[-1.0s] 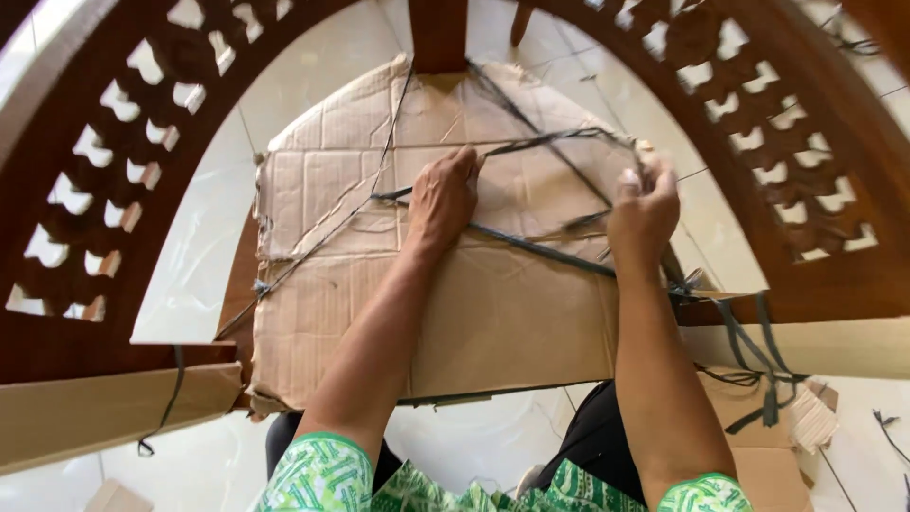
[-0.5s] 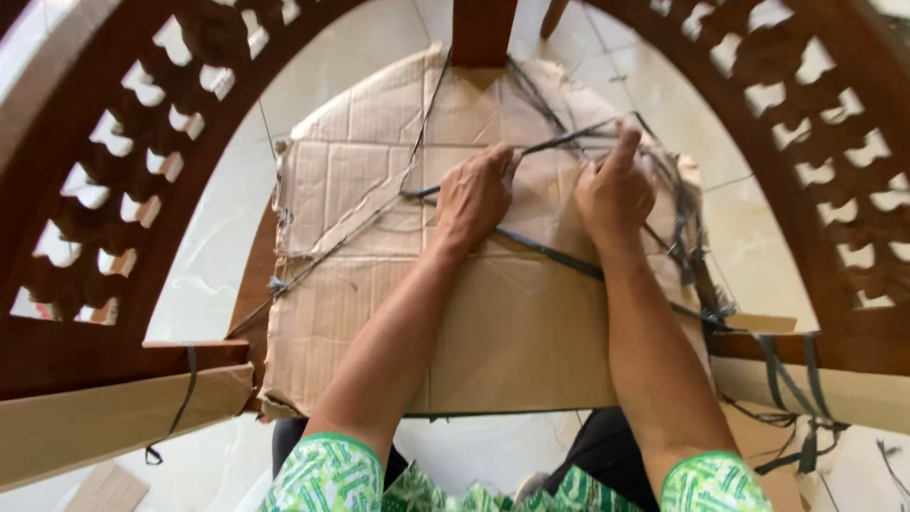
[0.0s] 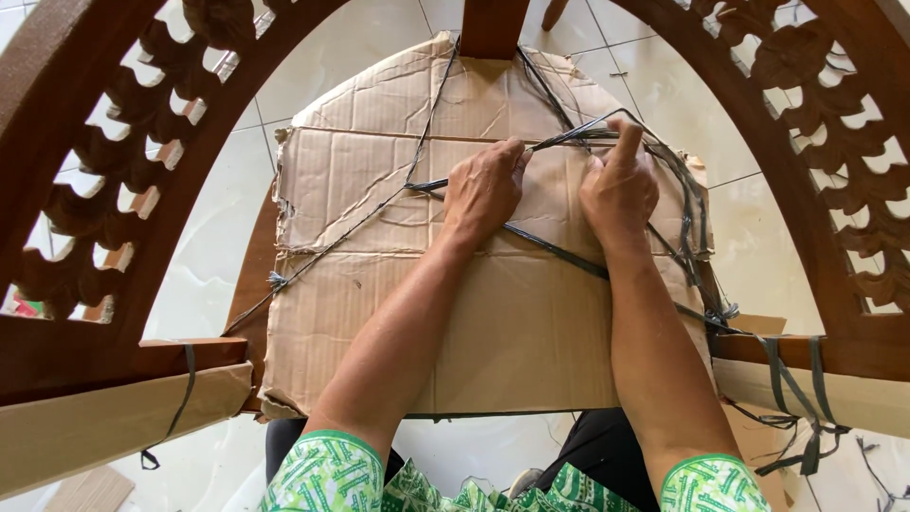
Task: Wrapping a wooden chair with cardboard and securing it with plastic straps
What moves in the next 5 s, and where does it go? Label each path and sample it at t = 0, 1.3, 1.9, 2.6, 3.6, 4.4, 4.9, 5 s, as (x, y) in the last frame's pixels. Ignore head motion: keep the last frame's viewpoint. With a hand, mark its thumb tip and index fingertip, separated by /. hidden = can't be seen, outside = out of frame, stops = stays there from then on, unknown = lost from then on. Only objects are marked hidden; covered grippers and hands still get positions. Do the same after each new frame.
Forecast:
black plastic strap: (572, 135) (566, 147) (568, 147) (566, 147) (526, 192) stops
left hand: (526, 154)/(517, 166) (526, 155)/(518, 166) (527, 156)/(518, 166) (524, 158)/(521, 162) (509, 174)/(510, 169) (491, 233)/(483, 229) (490, 233)/(487, 229) (484, 238)/(484, 231)
right hand: (595, 163)/(613, 122) (600, 152)/(612, 152) (602, 158)/(595, 156) (597, 155)/(608, 153) (471, 263)/(469, 259) (463, 279)/(459, 278) (460, 290)/(454, 288) (460, 291)/(453, 288)

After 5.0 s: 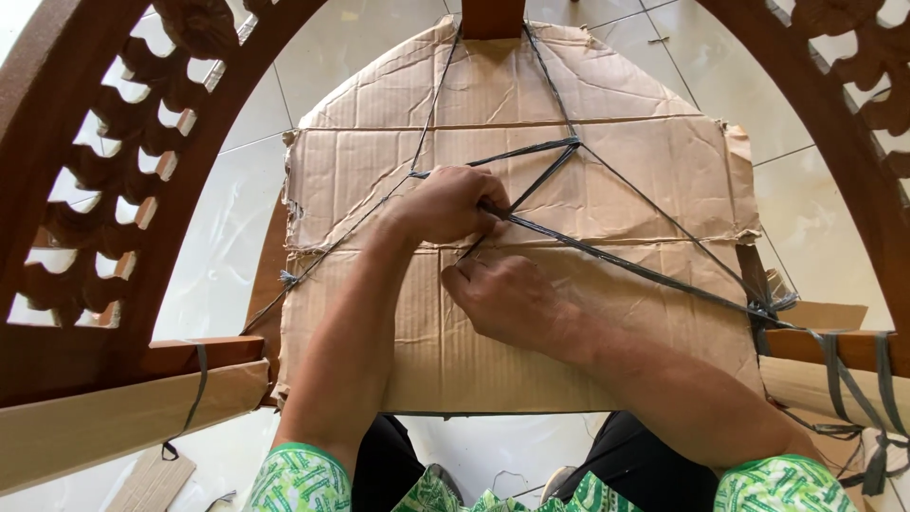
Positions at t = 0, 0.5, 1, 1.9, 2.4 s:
black plastic strap: (540, 176) (550, 170) (550, 171) (527, 208) (529, 217)
left hand: (492, 230)/(493, 222) (504, 206)/(511, 190) (508, 214)/(505, 204) (501, 185)/(500, 182) (463, 388)/(467, 383)
right hand: (466, 286)/(459, 283) (469, 283)/(466, 284) (457, 286)/(458, 286) (460, 305)/(461, 307) (468, 314)/(462, 307)

